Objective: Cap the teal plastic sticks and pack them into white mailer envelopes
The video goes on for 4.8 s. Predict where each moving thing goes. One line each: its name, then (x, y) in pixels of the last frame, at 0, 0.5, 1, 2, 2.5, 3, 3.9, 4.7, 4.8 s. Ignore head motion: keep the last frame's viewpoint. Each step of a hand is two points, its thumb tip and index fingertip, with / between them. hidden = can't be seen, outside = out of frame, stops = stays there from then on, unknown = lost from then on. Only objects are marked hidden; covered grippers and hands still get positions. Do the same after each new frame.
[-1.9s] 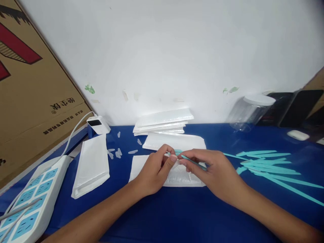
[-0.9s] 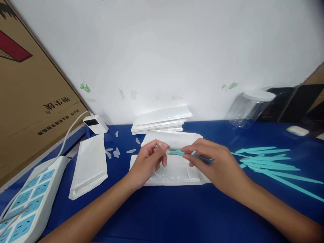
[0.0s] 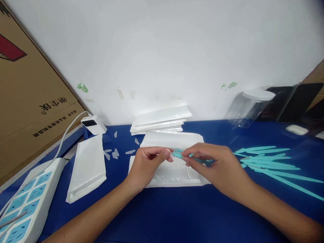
small bunch of teal plastic sticks: (190, 157) (190, 157) (189, 158) (185, 153) (180, 152) (182, 153) (190, 156) stops
teal plastic stick: (227, 150) (227, 150) (227, 150) (227, 150) (227, 150) (227, 150) (218, 136) (203, 152) (203, 151)
left hand: (172, 148)/(173, 158) (171, 148)/(174, 161) (177, 154)/(174, 167) (163, 142)/(167, 154) (159, 140)/(167, 150) (177, 157)/(178, 175) (169, 147)/(168, 151) (177, 158)/(176, 159) (177, 158)/(176, 162)
right hand: (187, 157)/(182, 157) (187, 157)/(183, 159) (186, 159)/(183, 164) (190, 152)/(186, 154) (176, 172)/(172, 161) (178, 171)/(176, 174) (221, 137)/(224, 140) (200, 152)/(194, 155) (200, 153)/(193, 154)

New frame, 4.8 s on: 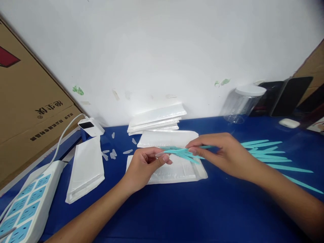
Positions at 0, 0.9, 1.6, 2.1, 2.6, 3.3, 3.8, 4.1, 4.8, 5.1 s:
white bubble mailer envelope: (167, 169) (167, 169) (167, 169) (167, 169) (167, 169) (167, 169) (170, 177) (175, 193) (175, 185) (174, 182)
small bunch of teal plastic sticks: (182, 154) (179, 154) (185, 156) (180, 157) (184, 152) (193, 136) (195, 147) (189, 152) (188, 147) (190, 142)
teal plastic stick: (195, 148) (179, 163) hidden hidden hidden hidden (176, 157) (178, 158) hidden hidden
left hand: (171, 156)/(171, 161) (176, 166)/(178, 168) (148, 143)/(167, 151) (162, 148)/(160, 162) (143, 133)/(143, 145) (144, 147)/(135, 155) (167, 199)/(165, 156) (170, 214)/(173, 170) (170, 206)/(171, 163) (169, 209)/(171, 158)
right hand: (192, 151)/(187, 153) (185, 162)/(180, 164) (158, 190)/(154, 182) (175, 160)/(172, 152) (184, 153)/(184, 151) (192, 137)/(198, 146) (187, 150)/(198, 159) (184, 161)/(191, 160) (186, 152)/(194, 158) (187, 147)/(193, 158)

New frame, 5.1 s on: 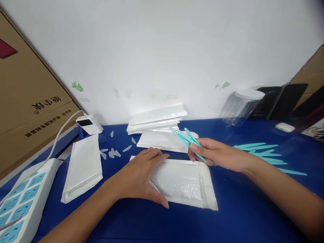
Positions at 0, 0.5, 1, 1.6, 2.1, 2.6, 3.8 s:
white bubble mailer envelope: (175, 181) (175, 181) (171, 171) (170, 165) (171, 151) (170, 158) (172, 158)
small bunch of teal plastic sticks: (191, 142) (192, 137) (195, 135) (206, 140) (218, 143) hidden hidden
left hand: (169, 208)/(171, 157) (168, 203)/(171, 162) (164, 191)/(168, 153) (161, 186)/(161, 153) (159, 169)/(156, 145) (164, 169)/(163, 149) (167, 172)/(169, 150)
right hand: (189, 146)/(194, 158) (192, 142)/(201, 152) (199, 136)/(200, 150) (213, 142)/(212, 155) (229, 145)/(232, 160) unknown

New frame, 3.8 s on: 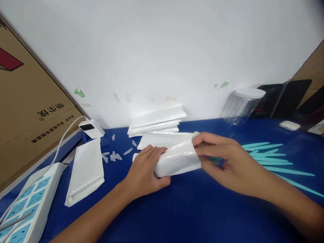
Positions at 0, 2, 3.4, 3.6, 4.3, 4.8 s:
white bubble mailer envelope: (171, 161) (203, 158) (172, 143) (172, 143) (170, 139) (167, 138)
large pile of teal plastic sticks: (266, 157) (266, 157) (266, 157) (266, 157) (266, 157) (252, 162)
left hand: (167, 174)/(168, 153) (182, 184)/(191, 163) (162, 147)/(168, 137) (161, 148)/(167, 139) (157, 149)/(160, 144) (156, 151)/(159, 150)
right hand: (197, 159)/(193, 166) (179, 175)/(179, 166) (186, 156)/(183, 141) (190, 150)/(184, 142) (256, 155)/(240, 137) (256, 166)/(256, 159)

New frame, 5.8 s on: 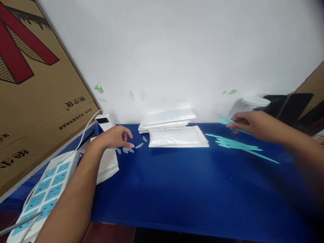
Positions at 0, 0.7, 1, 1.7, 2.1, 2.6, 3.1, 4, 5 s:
teal plastic stick: (233, 121) (211, 136) (204, 149) (200, 153) (201, 156) (191, 163) stops
teal plastic stick: (233, 126) (211, 141) (204, 156) (203, 163) (201, 165) (207, 161) (208, 149) (208, 141) (201, 145)
small translucent cap: hidden (154, 132) (178, 143) (185, 152) (189, 153) (176, 157) (174, 158) stops
small translucent cap: hidden hidden hidden (151, 137) (151, 137) (151, 137) (146, 137) (149, 130) (176, 143)
left hand: (136, 146)/(132, 141) (156, 133)/(154, 133) (177, 147)/(177, 143) (182, 154)/(184, 150) (185, 157)/(188, 154) (174, 156)/(174, 159) (146, 140)/(145, 138) (151, 131)/(150, 132) (175, 146)/(172, 144)
right hand: (225, 127)/(233, 129) (210, 139)/(211, 145) (200, 152)/(199, 154) (198, 156)/(201, 158) (194, 158)/(198, 162) (203, 164)/(203, 168) (209, 152)/(206, 156) (207, 142)/(207, 145) (205, 144)/(201, 149)

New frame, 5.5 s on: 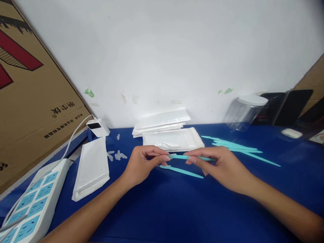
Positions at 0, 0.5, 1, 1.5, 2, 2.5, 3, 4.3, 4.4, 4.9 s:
teal plastic stick: (191, 158) (187, 165) (188, 167) stops
teal plastic stick: hidden hidden hidden hidden hidden (195, 146) (189, 149) (181, 161) (184, 159) (182, 163)
teal plastic stick: hidden hidden hidden hidden hidden (198, 145) (192, 143) (184, 155) (187, 152) (209, 139)
small translucent cap: (172, 156) (173, 169) (173, 173) stops
small translucent cap: hidden hidden hidden (138, 133) (155, 142) (165, 148) (167, 152) (170, 162) (171, 160) (165, 162)
left hand: (171, 158)/(169, 157) (127, 158)/(127, 151) (132, 153)/(128, 155) (138, 135)/(140, 132) (156, 145)/(158, 142) (164, 153)/(166, 149) (165, 152)/(166, 157) (170, 160)/(172, 152) (169, 159)/(170, 151) (154, 153)/(153, 152)
right hand: (189, 159)/(184, 159) (188, 164)/(187, 168) (227, 134)/(228, 137) (231, 141)/(232, 145) unknown

